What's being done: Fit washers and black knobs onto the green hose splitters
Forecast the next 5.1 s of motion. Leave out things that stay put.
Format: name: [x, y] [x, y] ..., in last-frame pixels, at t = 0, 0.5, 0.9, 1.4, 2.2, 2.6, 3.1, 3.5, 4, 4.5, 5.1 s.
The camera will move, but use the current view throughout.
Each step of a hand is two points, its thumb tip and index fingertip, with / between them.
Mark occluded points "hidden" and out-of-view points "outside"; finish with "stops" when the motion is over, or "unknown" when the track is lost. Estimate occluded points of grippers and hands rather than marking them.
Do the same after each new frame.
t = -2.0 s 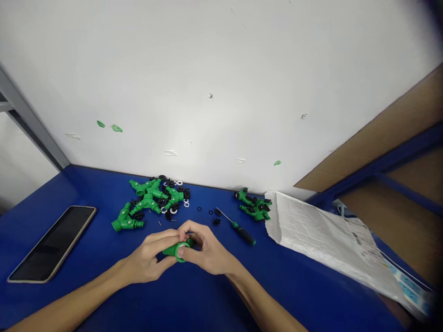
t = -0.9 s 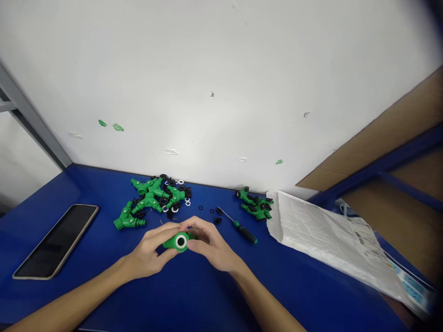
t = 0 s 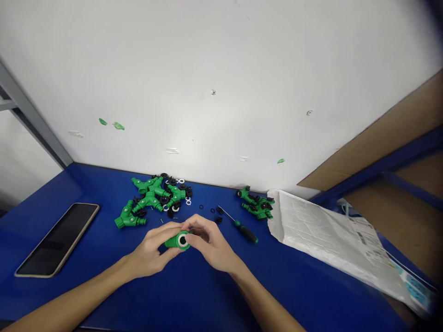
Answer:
white washer: [183, 241] [185, 238] [193, 245] [193, 229] [187, 242] [186, 244] [185, 246] [184, 243] [183, 240] [186, 249] [184, 237]
left hand: [181, 247]/[191, 232] [178, 242]/[189, 232] [180, 245]/[190, 237] [181, 245]/[189, 236] [182, 248]/[190, 242] [181, 251]/[191, 243] [182, 252]/[190, 247] [180, 249]/[189, 242] [178, 245]/[188, 236] [183, 256]/[188, 253] [179, 248]/[188, 241]
right hand: [184, 236]/[184, 233] [187, 248]/[181, 246] [191, 247]/[189, 251] [195, 229]/[190, 236] [185, 239]/[184, 238] [180, 247]/[185, 238] [180, 251]/[187, 240] [180, 245]/[187, 239] [179, 244]/[183, 237] [181, 255]/[186, 247] [221, 216]/[218, 214]

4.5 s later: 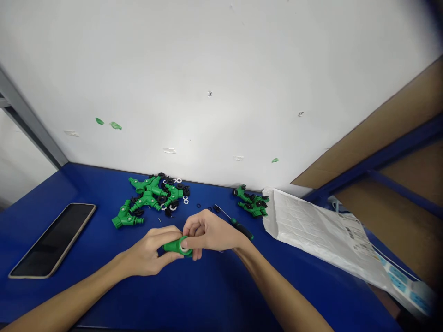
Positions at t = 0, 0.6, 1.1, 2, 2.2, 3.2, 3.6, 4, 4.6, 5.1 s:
green Y-shaped hose splitter: [175, 246] [182, 240] [180, 238] [182, 248] [180, 243] [173, 239] [176, 241] [176, 241] [173, 237] [170, 233]
white washer: [184, 245] [182, 234] [180, 232] [186, 243] [185, 238] hidden hidden hidden hidden hidden
black round threaded knob: [173, 204] [173, 204] [173, 204] [173, 204] [170, 205] [188, 231] [189, 236] [188, 235] [187, 231] [188, 229]
left hand: [181, 253]/[186, 250] [177, 245]/[186, 238] [176, 243]/[186, 237] [181, 253]/[190, 234] [181, 251]/[189, 231] [182, 243]/[189, 229] [182, 247]/[190, 233] [182, 246]/[190, 233] [181, 242]/[187, 232] [178, 246]/[183, 224]
right hand: [180, 251]/[185, 244] [218, 214]/[216, 212] [221, 213]/[217, 210] [184, 210]/[179, 201] [173, 206]/[173, 203] [183, 239]/[188, 233] [189, 229]/[189, 235] [188, 239]/[185, 232] [184, 237]/[183, 231] [188, 234]/[185, 226]

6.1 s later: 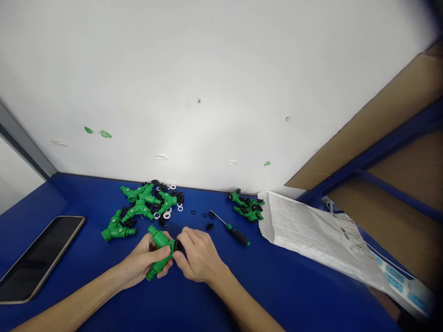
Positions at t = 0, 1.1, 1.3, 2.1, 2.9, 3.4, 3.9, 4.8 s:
green Y-shaped hose splitter: [161, 252] [159, 242] [158, 241] [158, 242] [159, 245] [157, 246] [149, 250] [154, 248]
black round threaded knob: [178, 246] [170, 232] [169, 231] [169, 232] [171, 234] [166, 238] [151, 252] [161, 246]
white washer: [180, 208] [180, 208] [180, 208] [180, 208] [180, 208] [180, 208] [180, 208] [183, 228]
left hand: [173, 247]/[171, 246] [167, 233]/[166, 232] [165, 229]/[166, 231] [165, 231]/[165, 232] [167, 233]/[166, 233] [162, 233]/[166, 236] [161, 231]/[167, 242] [166, 229]/[169, 240]
right hand: [174, 250]/[178, 251] [209, 215]/[205, 212] [206, 215]/[203, 216] [211, 227]/[207, 225] [211, 219]/[207, 220] [210, 221]/[206, 220] [197, 220]/[193, 220] [185, 223]/[182, 230]

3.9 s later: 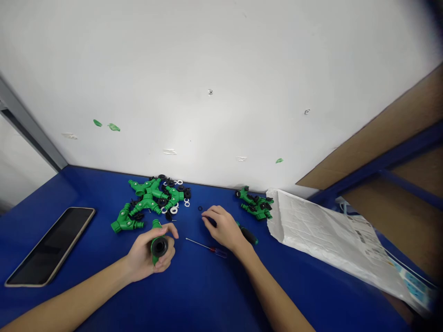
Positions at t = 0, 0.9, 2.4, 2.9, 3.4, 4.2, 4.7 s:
black round threaded knob: [160, 246] [169, 241] [171, 247] [175, 248] [172, 251] [168, 245] [166, 247]
white washer: [187, 204] [191, 224] [173, 247] [172, 249] [172, 251] [167, 246] [166, 246]
left hand: [169, 226]/[175, 237] [173, 224]/[177, 236] [177, 227]/[171, 240] [179, 226]/[172, 239] [180, 229]/[177, 245] [173, 223]/[166, 236] [173, 224]/[172, 243]
right hand: [204, 217]/[200, 216] [194, 220]/[190, 227] [170, 243]/[174, 240] [172, 250]/[182, 242] [168, 256]/[181, 240] [161, 246]/[173, 241] [172, 263]/[170, 258]

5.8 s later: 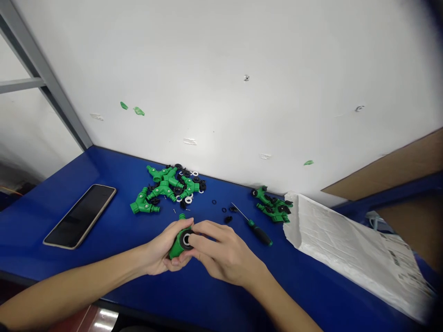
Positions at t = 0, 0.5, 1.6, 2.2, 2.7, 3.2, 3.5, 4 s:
green Y-shaped hose splitter: [179, 243] [181, 241] [179, 227] [181, 226] [181, 232] [191, 226] stops
black round threaded knob: [187, 239] [187, 238] [189, 231] [189, 227] [190, 226] [190, 228] [191, 230] [187, 235]
white washer: [187, 239] [188, 239] hidden hidden [190, 226] [190, 228] [190, 230] [186, 235]
left hand: [196, 217]/[186, 251] [195, 216]/[184, 249] [189, 209]/[181, 217] [189, 207]/[183, 215] [191, 207]/[191, 216] [196, 229]/[195, 211] [196, 230]/[185, 211] [188, 237]/[190, 219]
right hand: [190, 248]/[187, 250] [190, 249]/[186, 244] [188, 225]/[183, 221] [188, 226]/[185, 221] [188, 234]/[190, 222] [187, 235]/[189, 227] [188, 236]/[188, 226] [187, 242]/[183, 229]

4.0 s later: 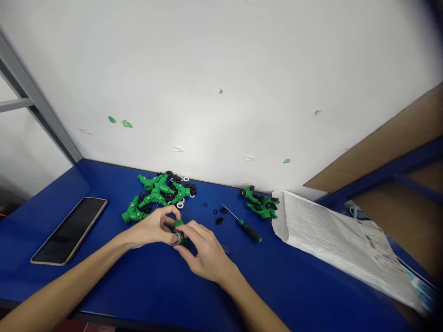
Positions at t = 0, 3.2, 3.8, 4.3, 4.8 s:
green Y-shaped hose splitter: [179, 231] [177, 219] [179, 229] [182, 238] [182, 240]
black round threaded knob: [178, 238] [166, 213] [167, 223] [168, 233] [169, 234]
black rubber O-ring: [215, 211] hidden hidden [199, 219] [198, 223]
left hand: [180, 240]/[180, 222] [182, 219]/[177, 211] unknown
right hand: [178, 245]/[174, 233] [216, 214]/[214, 210] [215, 212]/[209, 207] [201, 224]/[197, 219] [200, 228]/[193, 221]

